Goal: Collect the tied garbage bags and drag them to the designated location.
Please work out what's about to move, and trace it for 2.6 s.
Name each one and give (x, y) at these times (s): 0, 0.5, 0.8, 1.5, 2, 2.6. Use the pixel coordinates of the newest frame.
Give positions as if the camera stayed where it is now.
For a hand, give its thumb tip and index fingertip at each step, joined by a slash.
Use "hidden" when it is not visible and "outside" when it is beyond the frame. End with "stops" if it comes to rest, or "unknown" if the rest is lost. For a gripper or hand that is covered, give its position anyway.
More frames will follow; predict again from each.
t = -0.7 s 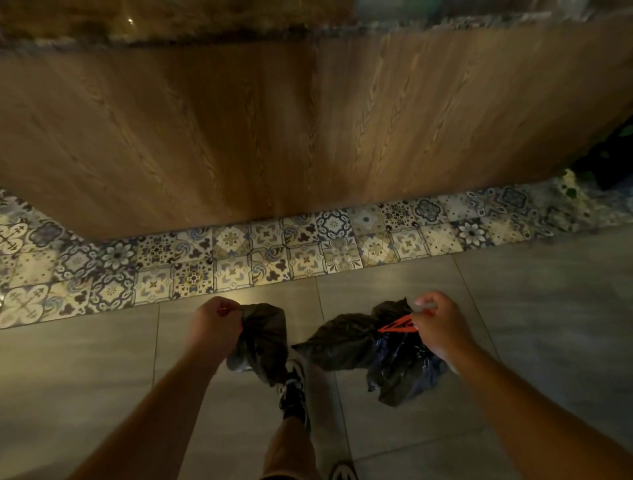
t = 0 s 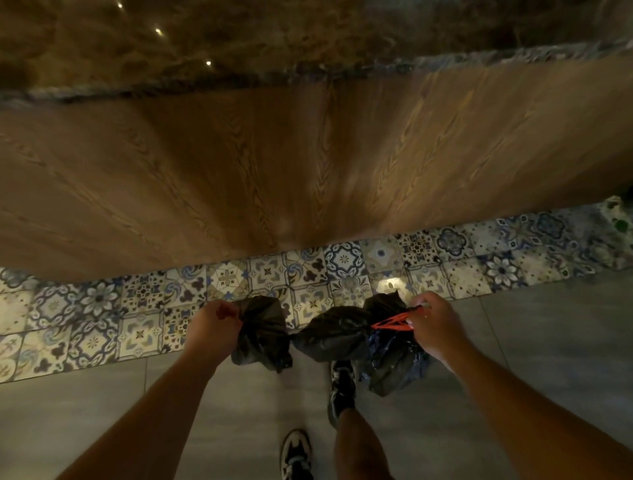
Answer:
black garbage bag with red drawstring: (262, 333) (273, 274) (275, 260) (280, 257) (283, 261) (282, 249)
bunch of black garbage bags with red drawstrings: (369, 339) (353, 273) (339, 256) (332, 258) (337, 264) (339, 253)
left hand: (237, 322)/(239, 314) (250, 271)/(252, 266) (255, 256)/(259, 252) (278, 258)/(278, 251) (278, 261)/(279, 259) (273, 250)/(269, 243)
right hand: (412, 314)/(408, 305) (372, 256)/(372, 250) (355, 240)/(354, 234) (355, 240)/(355, 236) (371, 241)/(374, 237) (372, 235)/(374, 233)

